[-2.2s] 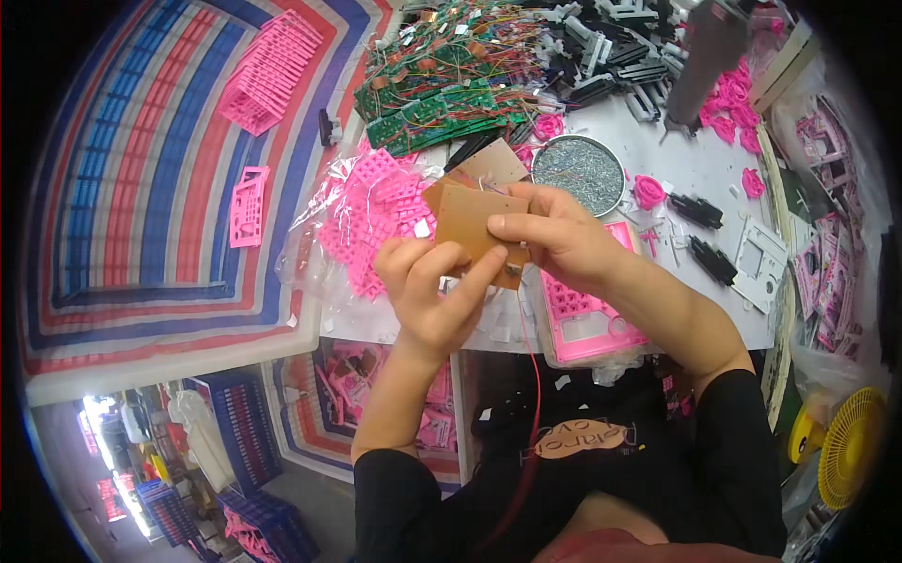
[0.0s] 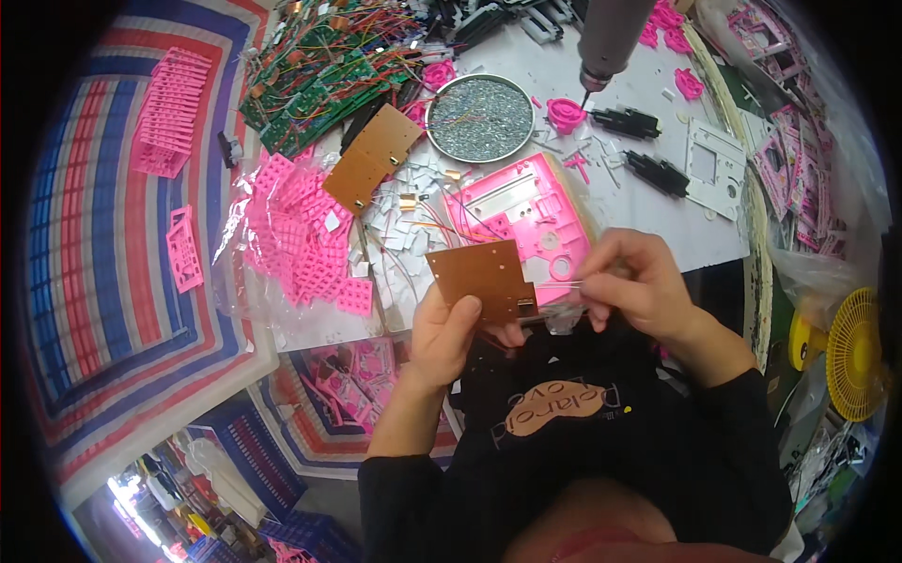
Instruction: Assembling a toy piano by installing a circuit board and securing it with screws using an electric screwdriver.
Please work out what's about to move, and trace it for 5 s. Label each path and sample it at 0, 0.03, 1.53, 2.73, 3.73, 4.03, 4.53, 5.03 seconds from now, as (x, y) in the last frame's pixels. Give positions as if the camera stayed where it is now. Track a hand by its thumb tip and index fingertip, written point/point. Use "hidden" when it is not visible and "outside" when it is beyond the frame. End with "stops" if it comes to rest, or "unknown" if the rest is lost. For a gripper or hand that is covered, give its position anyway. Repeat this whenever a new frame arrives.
brown and green circuit board with wires: (482, 280) (485, 284) (509, 237) (493, 240) (501, 238) stops
grey electric screwdriver: (613, 25) (613, 25) (613, 25) (613, 25) (613, 25) (611, 40) (606, 72) (596, 122)
left hand: (468, 299)/(494, 266) (470, 297)/(493, 267) (485, 346)/(480, 304) (506, 300)/(502, 266) (488, 106)/(478, 105) (488, 152)/(479, 150) (508, 259)/(502, 258) (511, 261)/(506, 259)
right hand: (582, 280)/(581, 281) (602, 284)/(600, 284) (522, 225)/(489, 200) (524, 254)/(501, 216) (535, 292)/(514, 248) (534, 285)/(513, 246) outside (505, 182)/(499, 143)

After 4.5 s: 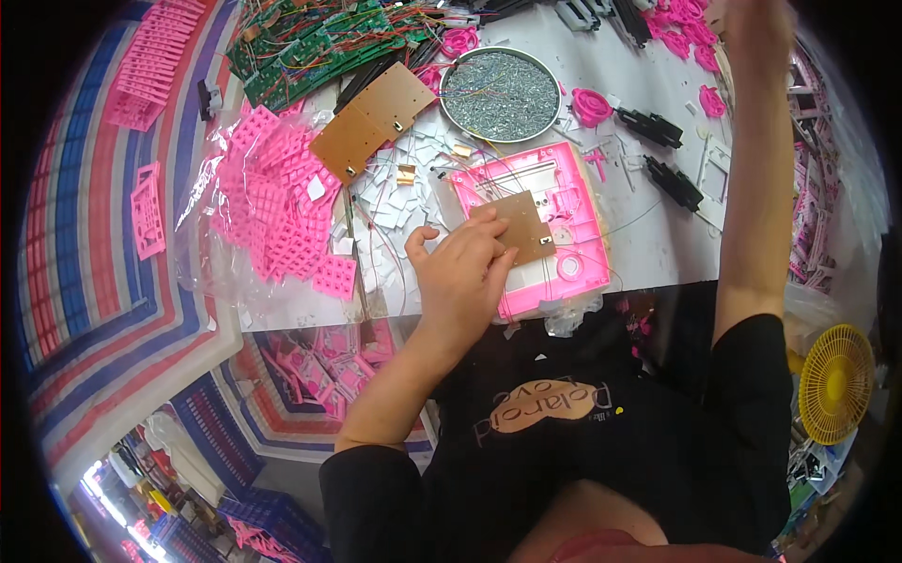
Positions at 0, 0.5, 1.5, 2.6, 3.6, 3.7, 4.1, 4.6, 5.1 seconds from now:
grey electric screwdriver: (686, 81) (704, 138) (693, 216) (725, 207) (668, 287) (661, 274) (708, 237) (630, 164) (599, 91)
left hand: (509, 252)/(503, 250) (512, 254)/(507, 252) (516, 256)/(506, 255) (517, 248)/(514, 241) (498, 110)/(484, 110) (500, 165)/(487, 161) (514, 275)/(508, 269) (472, 276)/(456, 259) (556, 320)/(559, 301)

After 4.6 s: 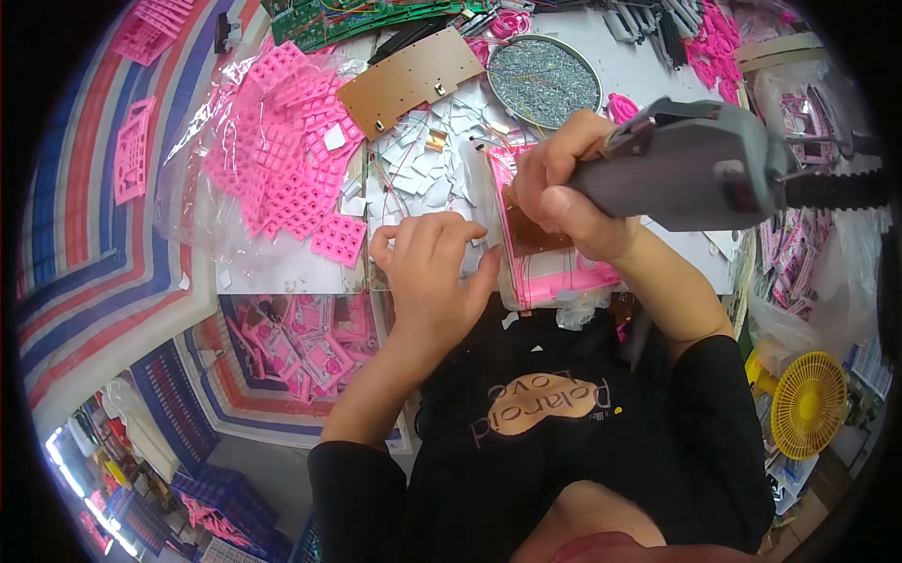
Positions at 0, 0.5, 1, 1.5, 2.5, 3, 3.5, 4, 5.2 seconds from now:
grey electric screwdriver: (669, 172) (651, 100) hidden hidden (612, 50) stops
small brown wired switch board: hidden hidden hidden hidden hidden hidden (538, 264) hidden (505, 226)
left hand: (494, 255)/(484, 234) (567, 313)/(573, 294) (538, 248)/(535, 237) (528, 236)/(530, 221) (523, 238)/(525, 232) (534, 244)/(533, 240) (536, 246)/(537, 241) (523, 266)/(531, 255) (504, 239)/(506, 223)
right hand: (528, 201)/(554, 173) (533, 165)/(536, 117) (558, 228)/(528, 196) (557, 229)/(554, 217) (560, 232)/(556, 215) (557, 242)/(559, 219) (557, 273)/(560, 259) (554, 286)/(547, 270) (554, 308)/(529, 271)

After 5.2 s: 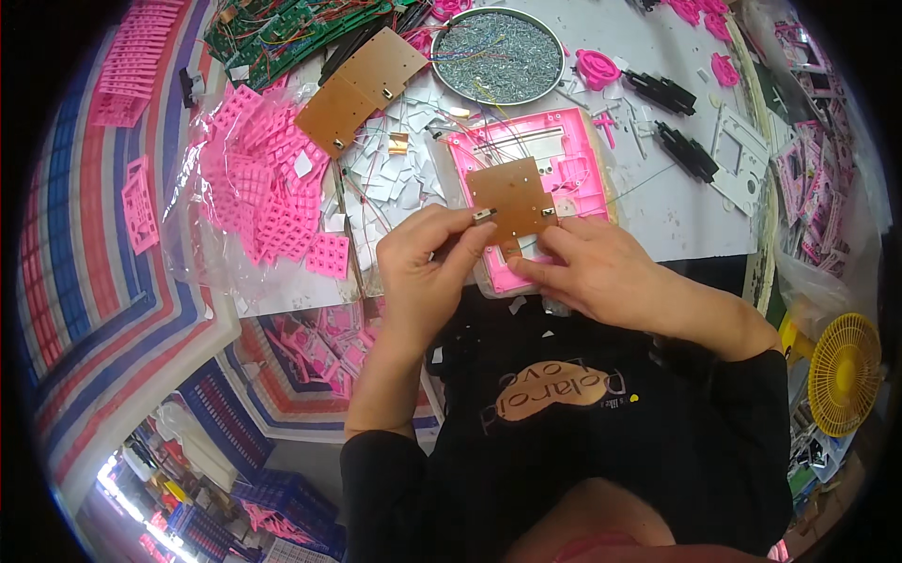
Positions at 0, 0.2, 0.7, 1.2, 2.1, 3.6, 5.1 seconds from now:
small brown wired switch board: (483, 215) (499, 236) hidden hidden (513, 250) stops
left hand: (479, 232)/(479, 214) (495, 244)/(496, 229) (554, 259)/(551, 250) (563, 279)/(568, 268) (553, 289)/(593, 268) (508, 159)/(508, 152) (529, 149)/(519, 142)
right hand: (550, 292)/(515, 258) (543, 279)/(518, 251) (577, 266)/(564, 239) (615, 280)/(611, 268) (628, 281)/(599, 253) (563, 173)/(538, 144) (565, 194)/(564, 180)

